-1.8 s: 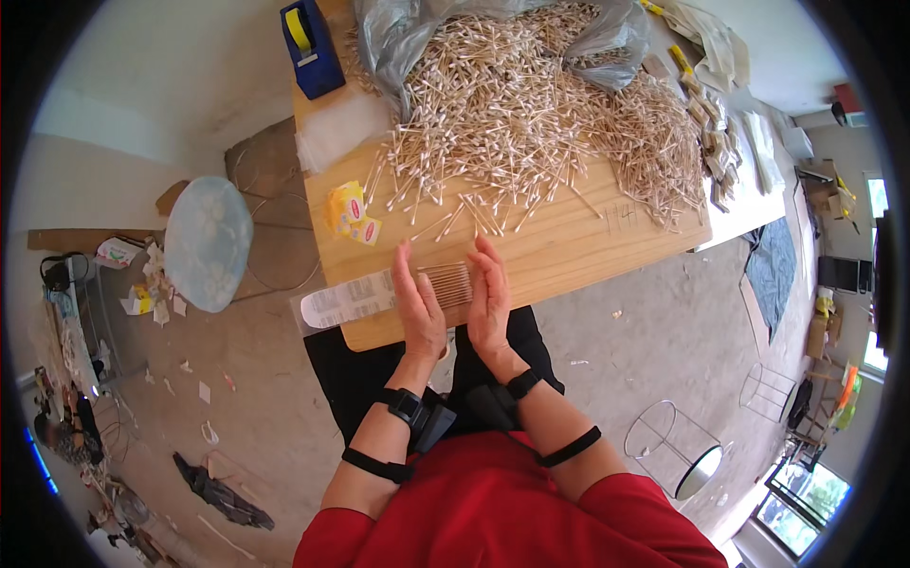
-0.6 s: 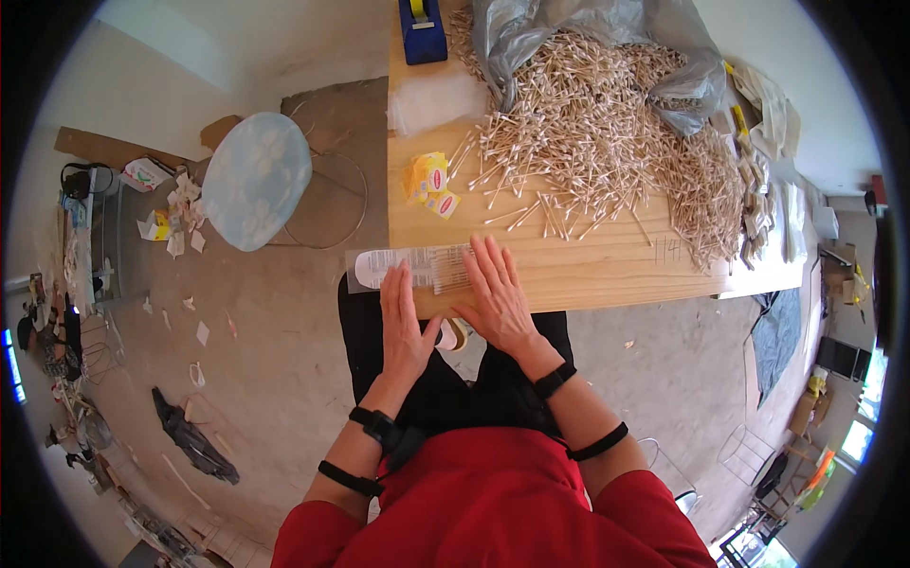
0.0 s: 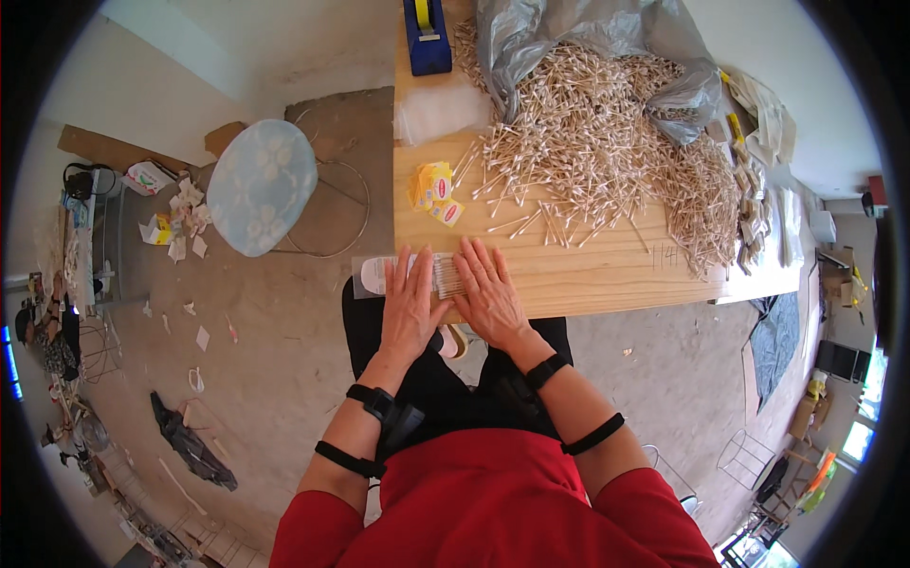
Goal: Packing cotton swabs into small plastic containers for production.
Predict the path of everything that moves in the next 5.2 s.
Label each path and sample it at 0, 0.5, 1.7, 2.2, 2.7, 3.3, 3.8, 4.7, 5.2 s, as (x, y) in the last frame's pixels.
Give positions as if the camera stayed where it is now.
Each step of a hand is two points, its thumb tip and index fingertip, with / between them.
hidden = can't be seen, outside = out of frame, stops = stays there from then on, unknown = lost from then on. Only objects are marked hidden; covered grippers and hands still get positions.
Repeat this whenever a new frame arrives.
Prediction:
clear plastic sleeve with white printed card: (407, 275) (408, 272) (421, 269) (430, 260) (436, 253) (414, 269) (414, 269) (414, 270) (407, 271)
bundle of cotton swabs: (451, 275) (454, 275) (448, 267) (461, 258) (463, 255) (441, 267) stops
left hand: (448, 303)/(430, 251) (452, 313)/(446, 259) (441, 322)/(432, 268) (433, 277)/(424, 275) (465, 319)/(467, 286) (446, 338)/(455, 300) unknown
right hand: (456, 298)/(460, 254) (461, 292)/(459, 253) (459, 285)/(459, 249) (474, 274)/(472, 243) (475, 269)/(473, 236) (458, 284)/(456, 248) unknown

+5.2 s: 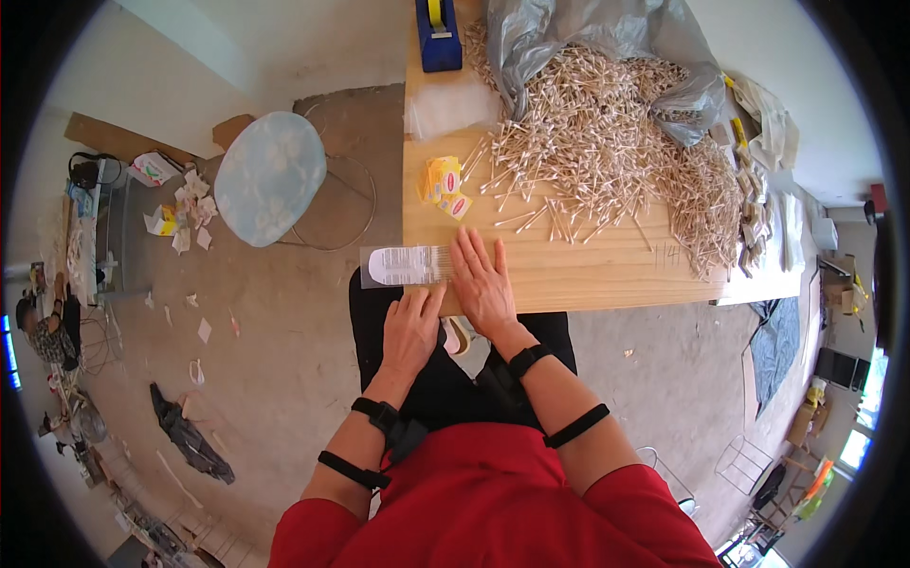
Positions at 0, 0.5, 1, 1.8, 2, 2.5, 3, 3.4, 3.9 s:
clear plastic sleeve with white printed card: (414, 264) (414, 266) (413, 267) (414, 266) (413, 267) (413, 267) (418, 261) (438, 255) (424, 246)
bundle of cotton swabs: (445, 264) (444, 263) (445, 262) (447, 262) (447, 262) (447, 262) (446, 262) (472, 256) (461, 243)
left hand: (433, 313)/(442, 285) (433, 307)/(441, 280) (432, 308)/(440, 280) (436, 306)/(441, 279) (435, 304)/(441, 279) (438, 301)/(442, 279) (437, 290)/(436, 274) (439, 272)/(432, 267) (439, 249)/(433, 247)

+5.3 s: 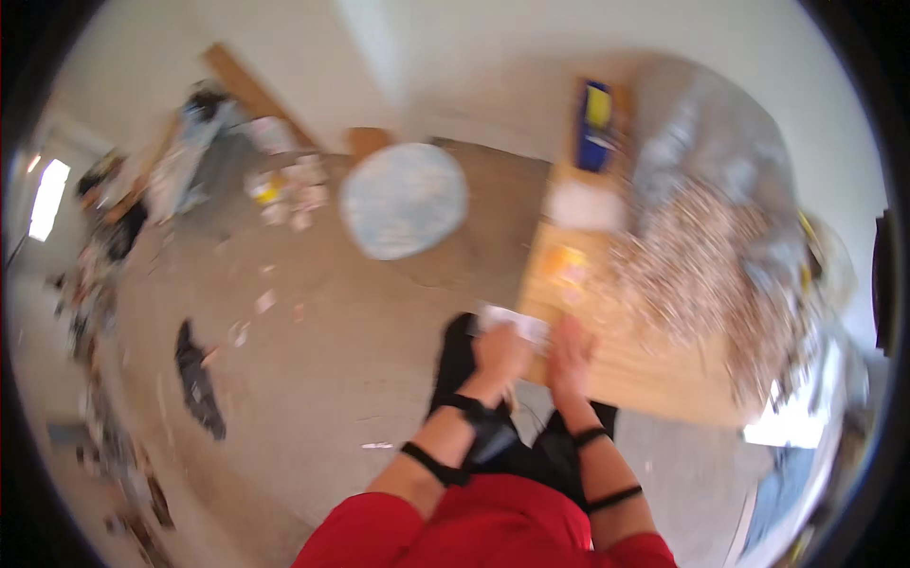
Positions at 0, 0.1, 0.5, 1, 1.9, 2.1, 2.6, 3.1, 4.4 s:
bundle of cotton swabs: (542, 338) (541, 334) (547, 337) (541, 330) (532, 332) (536, 337) (535, 333) (525, 333) (519, 330)
left hand: (525, 335)/(515, 342) (522, 334)/(513, 338) (527, 339)/(518, 339) (529, 337)/(518, 339) (514, 330)/(506, 327) (501, 334)/(501, 339) (503, 312)/(514, 318) (503, 315)/(509, 319) (502, 309)/(505, 318)
right hand: (553, 353)/(558, 324) (549, 351)/(559, 321) (551, 352)/(563, 322) (544, 352)/(555, 321) (519, 359)/(537, 323) (549, 337)/(564, 312) (567, 333)/(569, 313) (555, 326)/(556, 307) (546, 327)/(548, 308)

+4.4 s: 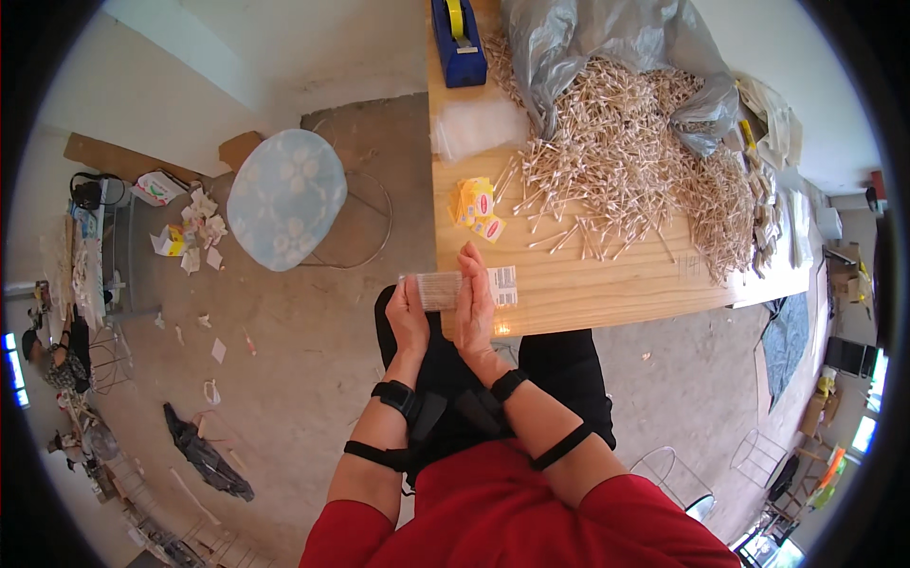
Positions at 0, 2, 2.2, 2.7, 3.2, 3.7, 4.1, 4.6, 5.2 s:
small yellow label with red logo: (491, 229) (471, 278) (464, 284) (467, 285) (470, 282) (468, 288) (465, 287) (459, 293) (457, 294)
right hand: (465, 278)/(459, 256) (482, 283)/(486, 278) (478, 288)/(481, 280) (477, 290)/(481, 282) (484, 285)/(486, 282) (480, 290)/(482, 287) (475, 292)/(478, 291) (471, 292)/(473, 288) (459, 285)/(465, 282)

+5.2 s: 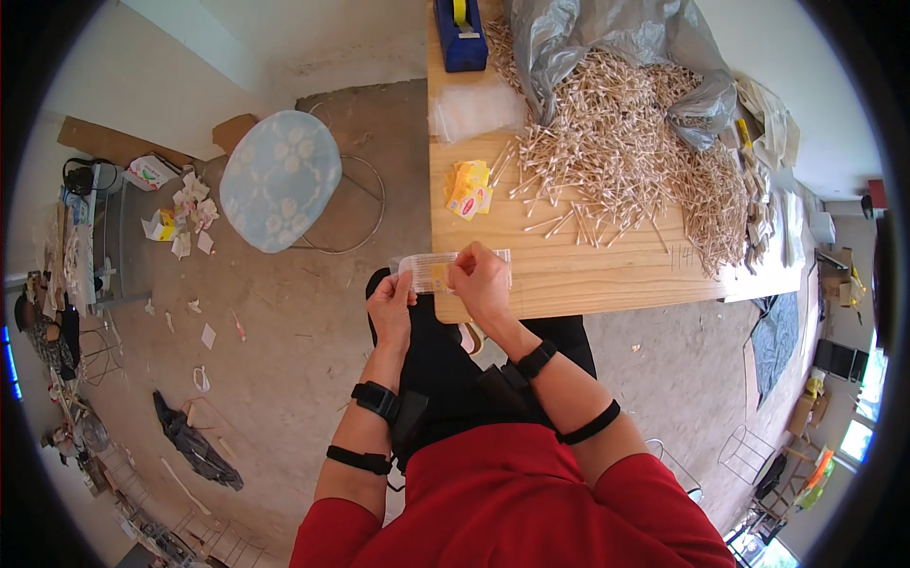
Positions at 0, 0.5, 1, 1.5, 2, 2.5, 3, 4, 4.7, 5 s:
small yellow label with red logo: (451, 277) (444, 271) (444, 270) (443, 273) (443, 272) (441, 272) (435, 273) (431, 275) stops
right hand: (453, 268)/(459, 266) (451, 259)/(460, 259) (485, 247)/(484, 253) (480, 253)/(472, 270) (483, 252)/(472, 272) (478, 253)/(469, 272) (472, 258)/(463, 276) (463, 246)/(458, 271) (458, 246)/(454, 272) (454, 248)/(452, 272)

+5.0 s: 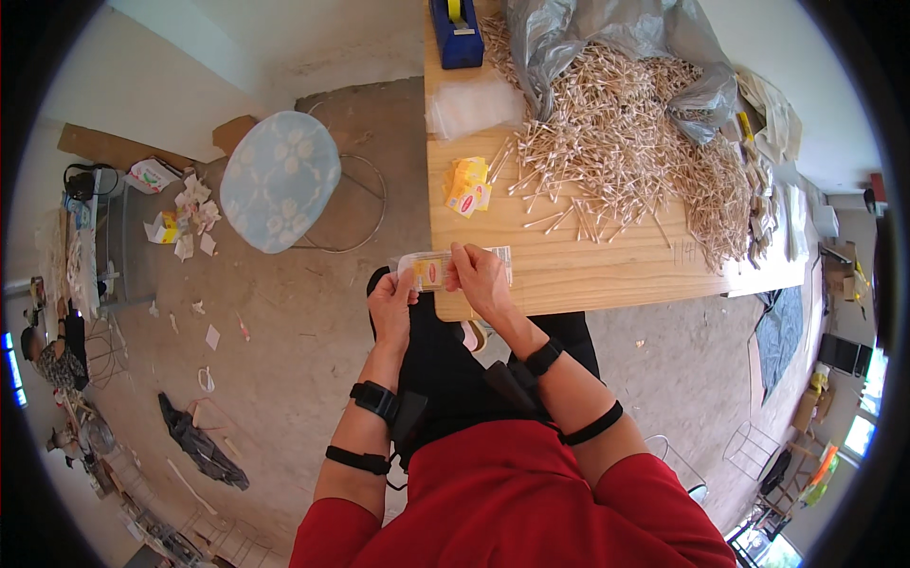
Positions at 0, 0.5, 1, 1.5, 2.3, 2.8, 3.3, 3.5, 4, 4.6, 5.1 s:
single cotton swab: hidden hidden hidden hidden hidden (545, 253) (545, 283) (549, 288) stops
single cotton swab: hidden hidden hidden hidden hidden hidden (541, 252) (548, 269) (551, 284) stops
single cotton swab: hidden hidden hidden hidden hidden hidden hidden (575, 226) (551, 255) (553, 276) (555, 279)
left hand: (408, 270)/(413, 276) (403, 279)/(409, 282) (399, 253)/(410, 266) (403, 254)/(409, 270) (518, 329)/(521, 321) (533, 264)/(527, 257) (529, 286)/(530, 278) (534, 287)/(536, 271) (537, 289)/(535, 279) (537, 294)/(539, 270) (539, 296)/(541, 271)
right hand: (454, 246)/(453, 270) (473, 267)/(467, 251) (461, 257)/(456, 239) (453, 259)/(445, 243) (538, 258)/(528, 246) (556, 245)/(563, 245) (558, 259)/(565, 262) (560, 268)/(566, 268) (568, 263)/(574, 255) (572, 257)/(575, 256) (571, 248)/(577, 250)

